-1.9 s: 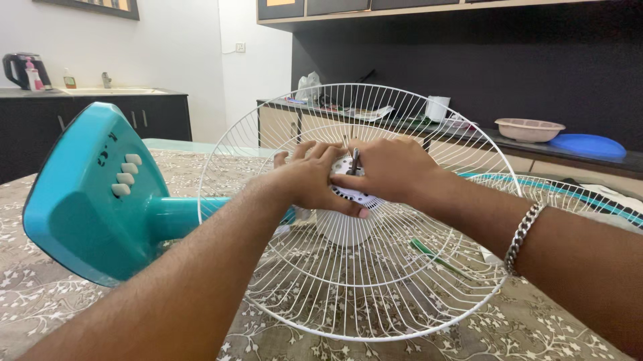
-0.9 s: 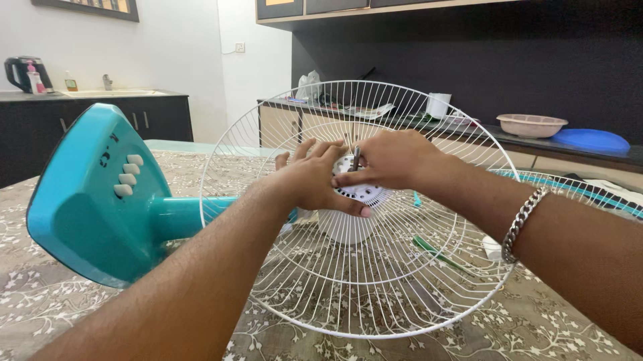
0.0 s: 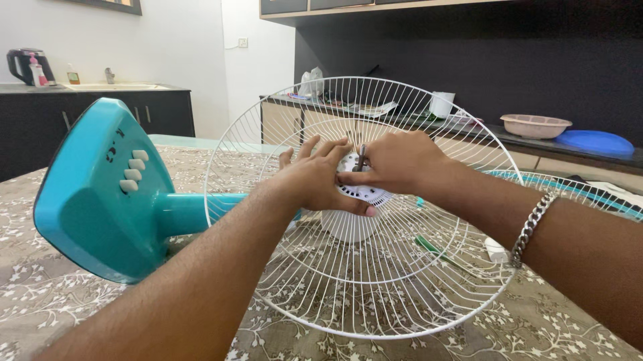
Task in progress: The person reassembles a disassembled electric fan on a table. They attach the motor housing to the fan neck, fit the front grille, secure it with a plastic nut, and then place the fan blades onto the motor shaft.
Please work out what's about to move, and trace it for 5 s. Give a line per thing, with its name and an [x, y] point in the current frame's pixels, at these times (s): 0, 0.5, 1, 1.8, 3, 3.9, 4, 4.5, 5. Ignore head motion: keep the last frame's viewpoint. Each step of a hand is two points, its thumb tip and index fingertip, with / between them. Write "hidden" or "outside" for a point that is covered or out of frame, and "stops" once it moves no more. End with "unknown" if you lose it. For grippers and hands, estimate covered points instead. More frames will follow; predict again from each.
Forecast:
left hand: [372, 218]/[346, 147] [361, 231]/[345, 154] [362, 228]/[342, 147] [364, 225]/[340, 146] [366, 225]/[342, 148] [367, 225]/[343, 148] stops
right hand: [342, 187]/[374, 167] [364, 190]/[349, 164] [343, 186]/[364, 160] [347, 185]/[377, 176] [344, 187]/[380, 172] [374, 188]/[372, 157] [369, 189]/[371, 158] [343, 183]/[378, 175] [353, 188]/[376, 166]

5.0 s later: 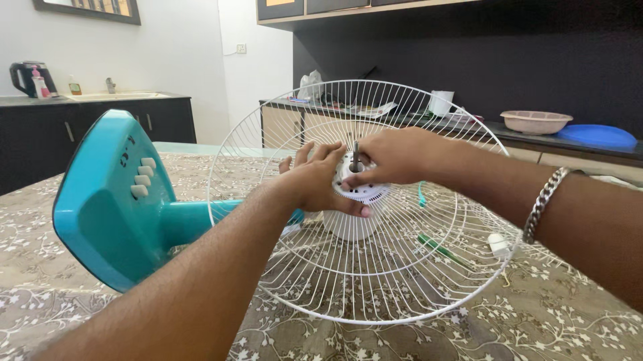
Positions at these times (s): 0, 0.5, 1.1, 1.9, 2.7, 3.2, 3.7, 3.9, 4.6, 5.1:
translucent fan blades: [613, 239] [613, 239] [613, 239] [613, 239] [613, 239] [613, 239] [613, 239] [613, 239] [613, 239] outside
left hand: [367, 221]/[342, 148] [361, 231]/[341, 151] [360, 232]/[342, 149] [360, 235]/[338, 148] [363, 224]/[333, 147] [246, 163]/[211, 132] [217, 148]/[220, 152] [222, 142]/[225, 145] [249, 129]/[233, 109] [312, 142]/[306, 132]
right hand: [349, 189]/[372, 166] [378, 185]/[363, 160] [372, 192]/[368, 164] [345, 192]/[369, 169] [363, 168]/[400, 148] [500, 163]/[478, 167] [485, 160]/[468, 158] [484, 164]/[467, 164] [594, 260]/[626, 252] [609, 197]/outside

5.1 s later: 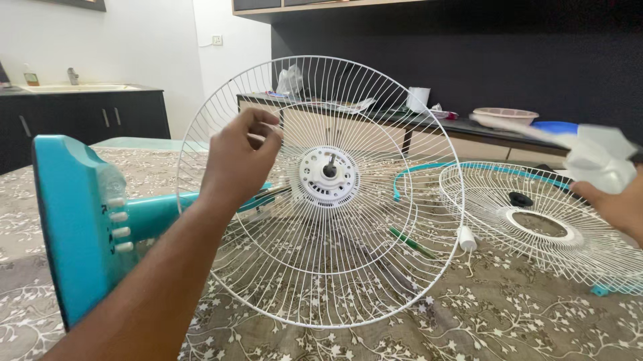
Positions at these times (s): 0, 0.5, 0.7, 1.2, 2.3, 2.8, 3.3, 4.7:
translucent fan blades: [595, 158] [359, 135] [335, 149] [328, 147] [323, 166] [323, 166] [323, 166] [334, 160]
black blade cap: [519, 200] [519, 200] [519, 200] [519, 200] [517, 208] [513, 155] [357, 124] [326, 147]
left hand: [279, 135]/[273, 124] [254, 94]/[278, 119] [310, 133]/[298, 142] [325, 138]/[312, 150] [257, 70]/[239, 76] [287, 98]/[280, 92] [355, 154]/[356, 103] [351, 158]/[314, 138]
right hand: [566, 185]/[598, 181] [402, 198]/[426, 113] [377, 210]/[390, 123] [371, 205]/[380, 125] [497, 201]/[523, 186] [497, 147]/[497, 157] [376, 98]/[360, 121] [361, 174]/[376, 180]

